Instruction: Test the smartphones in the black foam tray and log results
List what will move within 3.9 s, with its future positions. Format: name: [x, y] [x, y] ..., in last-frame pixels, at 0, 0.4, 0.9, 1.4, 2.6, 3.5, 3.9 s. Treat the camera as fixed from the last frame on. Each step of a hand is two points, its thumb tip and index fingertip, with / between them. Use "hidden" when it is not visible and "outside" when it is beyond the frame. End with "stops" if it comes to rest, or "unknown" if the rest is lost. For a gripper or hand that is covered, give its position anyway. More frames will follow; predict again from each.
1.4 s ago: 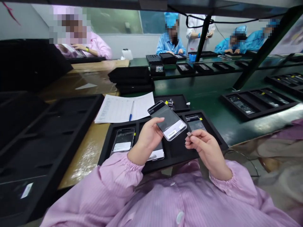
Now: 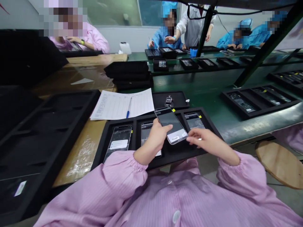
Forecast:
smartphone with yellow tab: [171, 125] [179, 134] stops
smartphone with yellow tab: [195, 122] [195, 122] [195, 122] [195, 122] [200, 115] [200, 118] [200, 125]
left hand: [175, 125]/[167, 119] [185, 126]/[174, 112] [183, 117]/[184, 107] [194, 117]/[193, 112] [202, 112]/[197, 107] [202, 117]/[198, 112] [206, 116]/[199, 113]
right hand: [186, 138]/[188, 139] [179, 102]/[181, 103] [173, 88]/[174, 87] [216, 125]/[215, 122] [214, 138]/[217, 145] [207, 139]/[207, 145] [202, 146]/[204, 151]

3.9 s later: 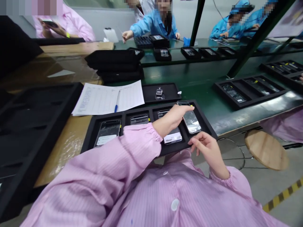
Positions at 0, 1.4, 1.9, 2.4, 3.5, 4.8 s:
left hand: [196, 109]/[189, 105] [94, 145]/[96, 131] [91, 143]/[93, 131] [137, 148]/[141, 139] unknown
right hand: [191, 138]/[193, 143] [188, 129]/[189, 118] [187, 124]/[190, 114] [161, 134]/[157, 122] [197, 119]/[198, 110] [192, 122]/[191, 115]

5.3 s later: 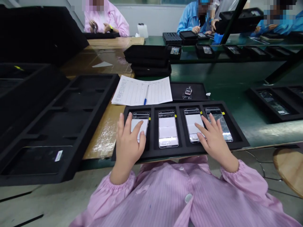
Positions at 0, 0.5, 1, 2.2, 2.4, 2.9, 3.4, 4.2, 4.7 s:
left hand: [142, 133]/[145, 123] [164, 137]/[167, 128] [119, 132]/[123, 124] [124, 131]/[131, 132] [124, 141]/[133, 136] [150, 160]/[157, 148] [166, 154]/[176, 141] [125, 133]/[130, 121] [123, 133]/[100, 118]
right hand: [199, 133]/[196, 126] [226, 124]/[226, 116] [225, 127]/[222, 118] [224, 129]/[223, 119] [223, 129]/[223, 119] [214, 135]/[210, 125] [219, 145]/[208, 141] [240, 128]/[232, 122] unknown

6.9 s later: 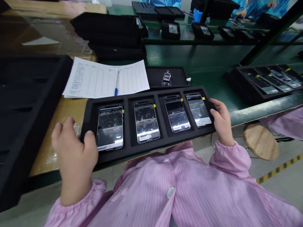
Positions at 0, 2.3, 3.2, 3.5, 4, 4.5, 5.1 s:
right hand: [212, 111]/[211, 100] [208, 111]/[208, 106] [211, 114]/[204, 112] [227, 119]/[212, 116] [222, 124]/[209, 123] [200, 130]/[187, 128] [192, 131]/[181, 127]

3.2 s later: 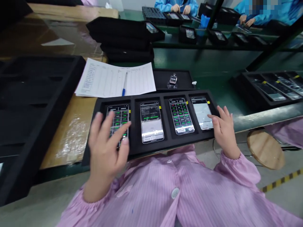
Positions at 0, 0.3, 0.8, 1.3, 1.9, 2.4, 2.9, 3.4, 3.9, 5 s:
smartphone with yellow tab: [118, 124] [118, 124] [118, 124] [118, 124] [118, 124] [118, 124] [117, 127] [113, 119] [100, 125] [118, 125]
left hand: [127, 139]/[132, 123] [103, 134]/[106, 117] [106, 132]/[109, 118] [104, 131]/[109, 122] [86, 145]/[96, 131] [107, 123]/[100, 110] [107, 119]/[105, 109] [120, 127]/[113, 118] [120, 134]/[108, 126] [120, 126]/[114, 112]
right hand: [215, 118]/[208, 116] [232, 124]/[217, 120] [227, 129]/[213, 127] [205, 134]/[192, 131] [197, 134]/[186, 129] [218, 127]/[210, 118] [218, 126]/[205, 120] [161, 159]/[154, 150] [139, 152]/[146, 152] [202, 117]/[200, 121]

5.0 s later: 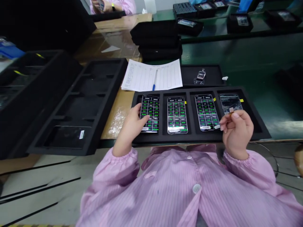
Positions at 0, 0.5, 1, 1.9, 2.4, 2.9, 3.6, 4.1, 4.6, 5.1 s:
smartphone with yellow tab: [177, 115] [177, 115] [177, 113] [177, 106] [180, 108] [182, 108] [179, 110] [181, 108] [184, 105] [174, 105]
small metal USB test plug: [232, 110] [229, 114] [227, 115] hidden hidden hidden [192, 138] [193, 136] [194, 134] [213, 125]
left hand: [151, 115]/[146, 103] [169, 99]/[171, 99] unknown
right hand: [232, 114]/[230, 119] [230, 117]/[227, 122] [227, 118]/[224, 123] [181, 135]/[182, 143] [181, 138]/[185, 148] [181, 138]/[185, 147] [181, 139]/[185, 145] [182, 138]/[184, 143] [184, 136]/[185, 139] [182, 134]/[187, 140]

